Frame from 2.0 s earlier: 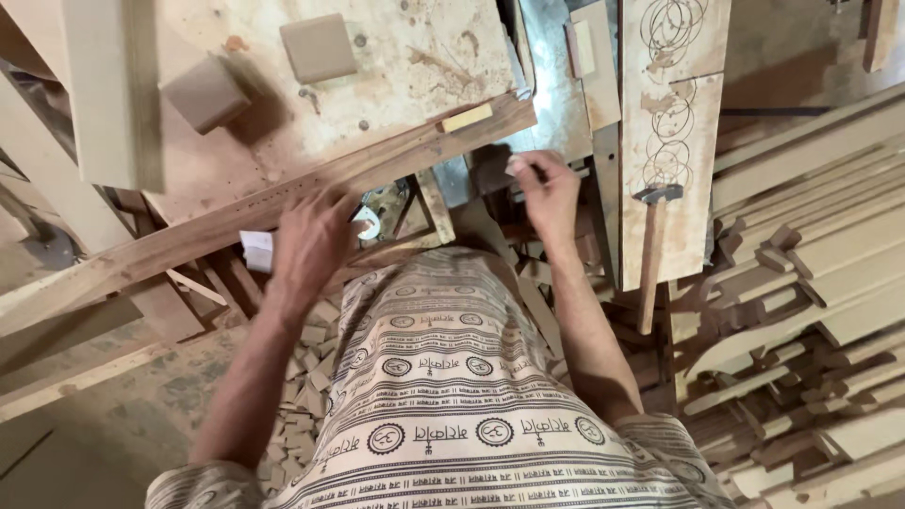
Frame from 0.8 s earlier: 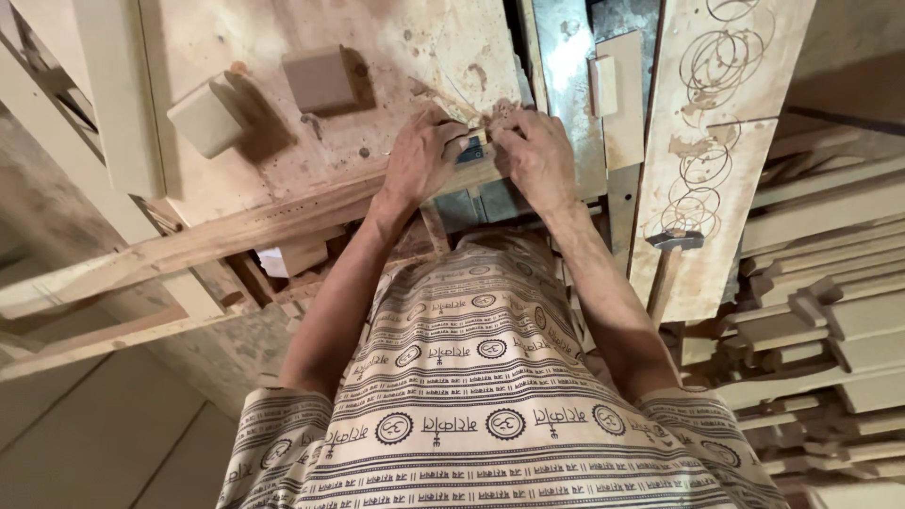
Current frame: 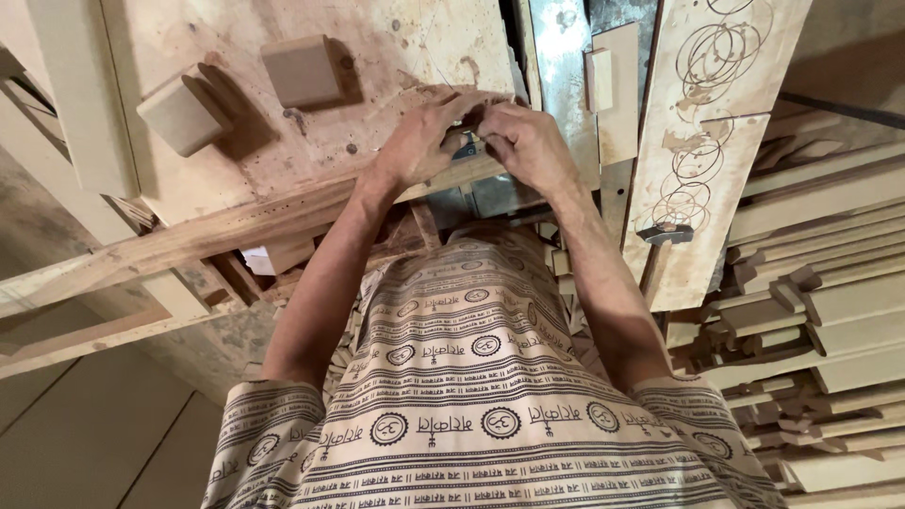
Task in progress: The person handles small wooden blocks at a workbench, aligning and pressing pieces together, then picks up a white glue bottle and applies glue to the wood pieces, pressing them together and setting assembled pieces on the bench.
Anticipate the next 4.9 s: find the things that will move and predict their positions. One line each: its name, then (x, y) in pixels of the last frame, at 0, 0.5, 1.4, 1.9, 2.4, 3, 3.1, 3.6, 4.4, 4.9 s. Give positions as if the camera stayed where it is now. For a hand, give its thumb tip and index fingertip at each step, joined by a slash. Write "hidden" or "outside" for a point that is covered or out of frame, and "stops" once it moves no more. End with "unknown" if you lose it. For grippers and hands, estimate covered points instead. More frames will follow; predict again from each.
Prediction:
small white glue bottle: hidden hidden hidden hidden hidden hidden hidden hidden (767, 304) (588, 194)
small thin wood chip: hidden hidden (501, 218) (490, 263) (500, 260) hidden hidden hidden hidden hidden
left hand: (459, 139)/(486, 95) (462, 138)/(479, 90) (503, 219)/(513, 200) (486, 262)/(496, 244) (494, 233)/(504, 219) (519, 229)/(527, 225) (523, 226)/(529, 223) (501, 186)/(501, 173) (437, 92)/(439, 90) (457, 106)/(453, 105)
right hand: (483, 140)/(478, 134) (484, 128)/(483, 115) (510, 225)/(516, 218) (497, 272)/(497, 270) (517, 296)/(522, 299) (581, 322)/(578, 311) (641, 321)/(634, 319) (714, 276)/(707, 278) (764, 287)/(771, 285) (570, 195)/(581, 181)

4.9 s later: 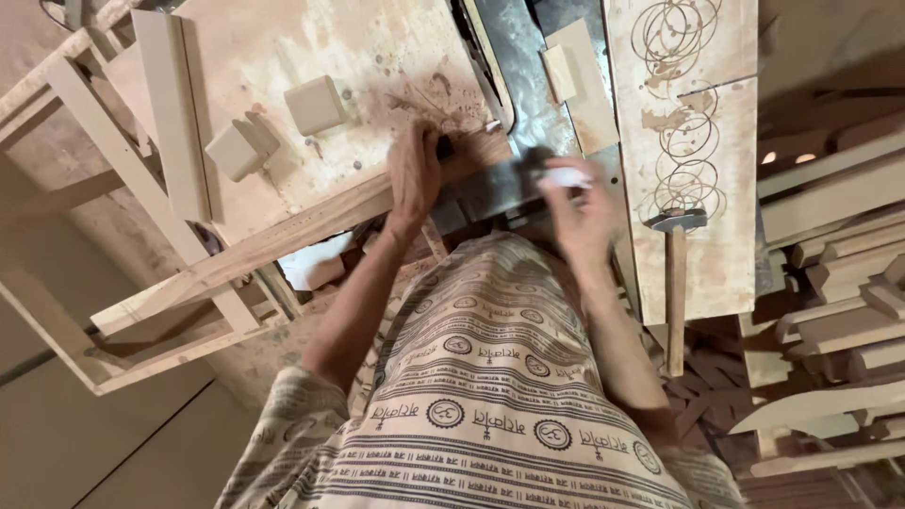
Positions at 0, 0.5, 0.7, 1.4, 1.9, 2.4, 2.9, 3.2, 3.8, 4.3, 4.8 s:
small white glue bottle: (564, 178) (465, 153) (450, 144) (502, 172) (501, 177) (505, 178) (560, 170) (605, 147) (606, 147) (613, 142) (613, 139)
small thin wood chip: hidden hidden (395, 121) (479, 142) (487, 149) (488, 148) (472, 121) hidden hidden hidden hidden
small pale yellow wooden block: hidden (436, 144) (436, 144) (436, 144) (436, 144) (436, 144) (436, 144) (446, 155) (428, 164) stops
left hand: (435, 117)/(432, 117) (405, 111)/(412, 109) (383, 99)/(389, 94) (453, 145)/(461, 124) (460, 158)/(473, 138) (461, 155)/(471, 139) (448, 117)/(459, 112) (451, 130)/(463, 130) (421, 137)/(457, 145) (426, 144)/(449, 150) (422, 147)/(441, 152)
right hand: (547, 182)/(555, 167) (444, 166)/(452, 132) (431, 158)/(439, 128) (492, 185)/(509, 162) (496, 187)/(510, 169) (497, 187)/(512, 169) (548, 173)/(565, 160) (592, 147)/(612, 139) (595, 150)/(615, 138) (603, 144)/(625, 133) (602, 140)/(623, 128)

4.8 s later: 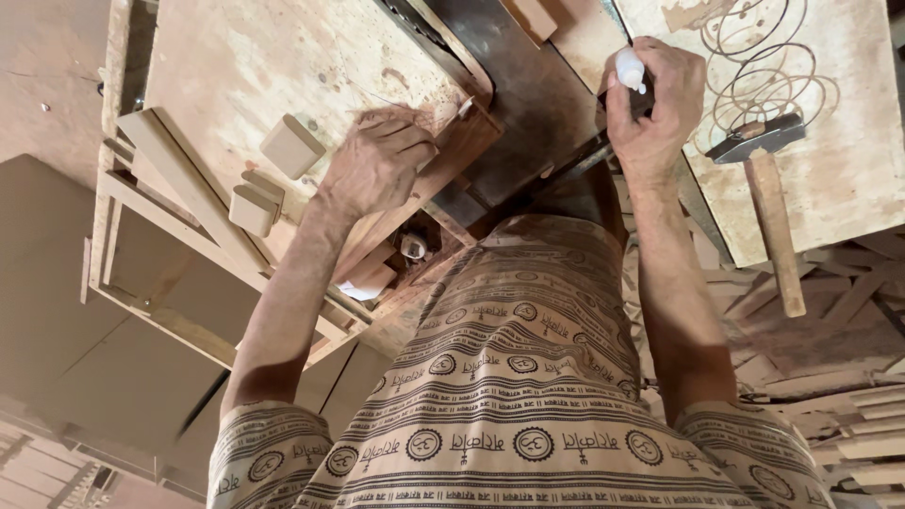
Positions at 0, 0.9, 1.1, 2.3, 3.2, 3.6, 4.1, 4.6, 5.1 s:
small white glue bottle: (631, 69) (627, 66) (625, 66) (625, 69) (622, 57) (646, 58) (645, 107) (619, 92) (619, 92)
small pale yellow wooden block: (419, 165) (421, 159) (420, 153) hidden hidden hidden hidden (433, 149) (421, 147)
left hand: (400, 160)/(423, 156) (431, 148)/(426, 148) (433, 153)/(421, 136) (431, 156)/(433, 143) (436, 115)/(435, 109) (429, 108)/(433, 93) (436, 137)/(438, 140) (444, 144)/(429, 95) (431, 155)/(402, 122)
right hand: (617, 73)/(640, 52) (615, 66)/(639, 47) (613, 69)/(637, 49) (611, 66)/(638, 48) (613, 40)/(640, 17) (618, 14)/outside (634, 94)/(715, 62) (468, 166)/(438, 133) (467, 155)/(439, 121)

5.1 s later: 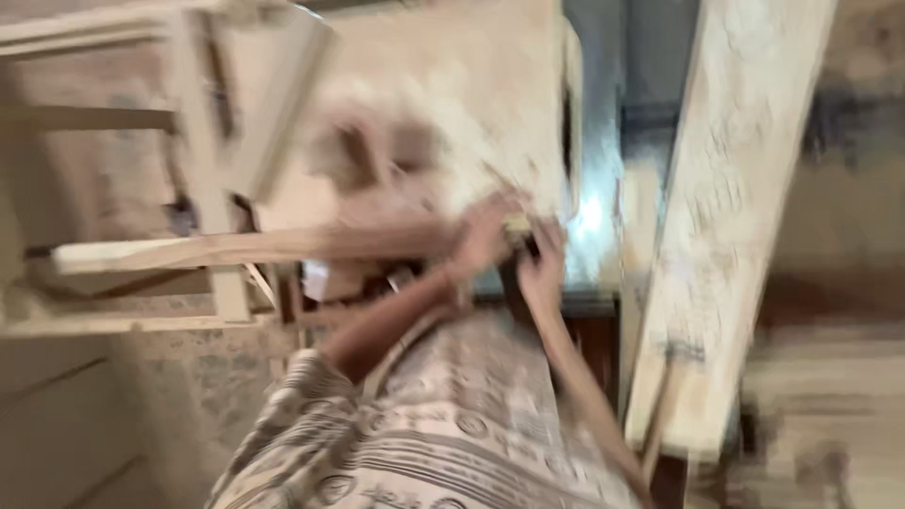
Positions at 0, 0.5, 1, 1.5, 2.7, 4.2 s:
small pale yellow wooden block: (518, 223) (526, 209) (528, 208) (522, 227) stops
left hand: (525, 232)/(530, 202) (528, 216)/(539, 171) (530, 215)/(543, 172) (532, 239)/(539, 191) (530, 242)/(530, 197) (526, 239)/(532, 198)
right hand: (528, 249)/(530, 219) (533, 234)/(541, 198) (531, 233)/(536, 194) (533, 260)/(536, 219) (534, 270)/(537, 228) (529, 267)/(538, 226)

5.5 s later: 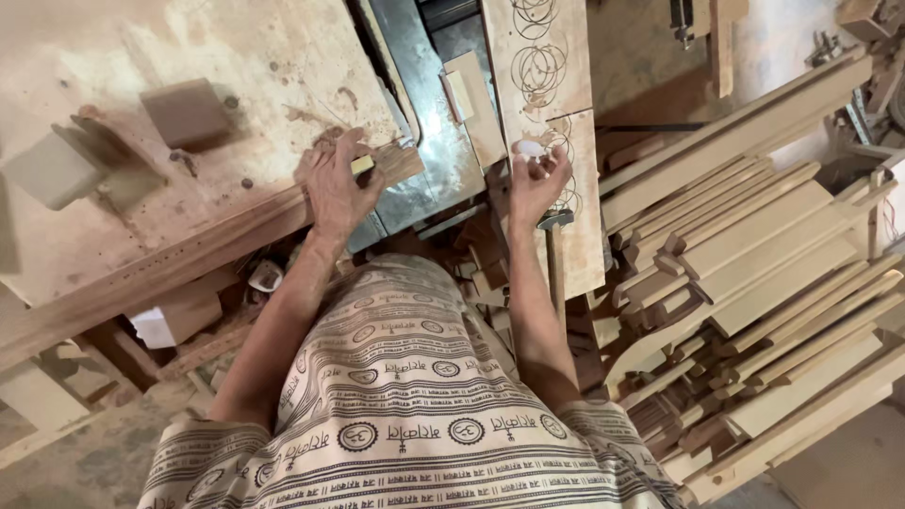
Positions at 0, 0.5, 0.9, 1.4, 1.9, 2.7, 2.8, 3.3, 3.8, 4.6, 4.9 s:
small white glue bottle: (532, 148) (482, 149) (405, 161) (404, 157) (398, 157) (399, 165) (396, 165) (404, 152) stops
small pale yellow wooden block: (362, 165) (370, 159) (374, 155) (378, 153) (376, 153) (371, 152) (371, 152) (375, 153) (374, 155) (365, 162) (358, 166)
left hand: (374, 168)/(360, 129) (383, 164)/(361, 125) (387, 164)/(361, 120) (388, 166)/(362, 118) (378, 172)/(361, 119) (372, 164)/(356, 117) (370, 165)/(355, 118) (383, 170)/(361, 120) (381, 171)/(360, 120) (378, 170)/(345, 110) (366, 179)/(353, 112)
right hand: (520, 143)/(557, 133) (460, 150)/(479, 128) (415, 175)/(412, 146) (416, 172)/(414, 144) (410, 174)/(411, 146) (400, 178)/(415, 166) (398, 175)/(415, 168) (395, 163)/(399, 152) (394, 157)/(390, 146) stops

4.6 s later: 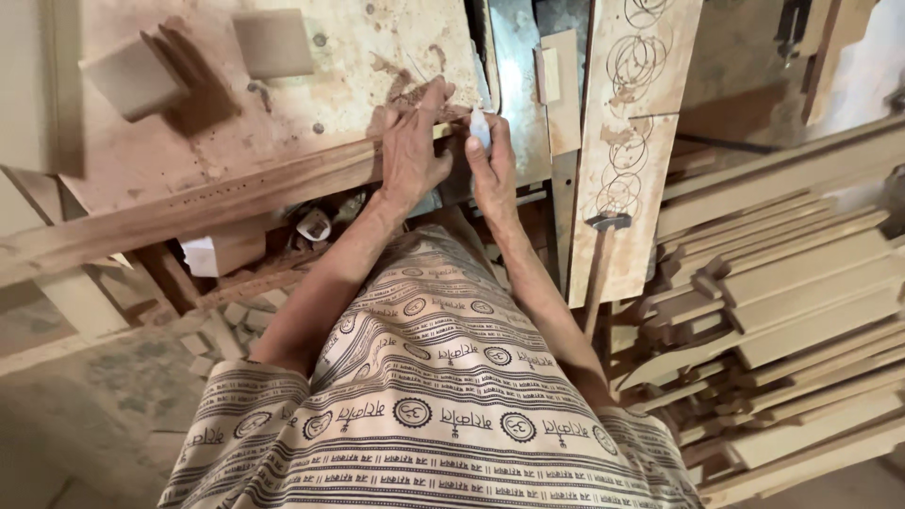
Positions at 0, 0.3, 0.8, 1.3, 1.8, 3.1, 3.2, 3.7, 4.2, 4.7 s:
small white glue bottle: (479, 129) (477, 131) (471, 131) (476, 122) (480, 149) (517, 157) (517, 157) (517, 157) (517, 157) hidden
left hand: (449, 141)/(435, 74) (437, 148)/(441, 77) (446, 127)/(427, 99) (447, 117)/(434, 82) (457, 116)/(450, 82) (407, 131)/(415, 101) (410, 132)/(418, 101) (416, 135)/(415, 103) (414, 135)/(434, 105) (424, 142)/(444, 93)
right hand: (472, 138)/(470, 121) (472, 136)/(468, 120) (466, 129)/(464, 102) (477, 121)/(456, 105) (489, 147)/(464, 131) (481, 183)/(508, 172) (462, 188)/(479, 174) (425, 165)/(432, 129) (427, 165)/(429, 131) (434, 162)/(431, 128)

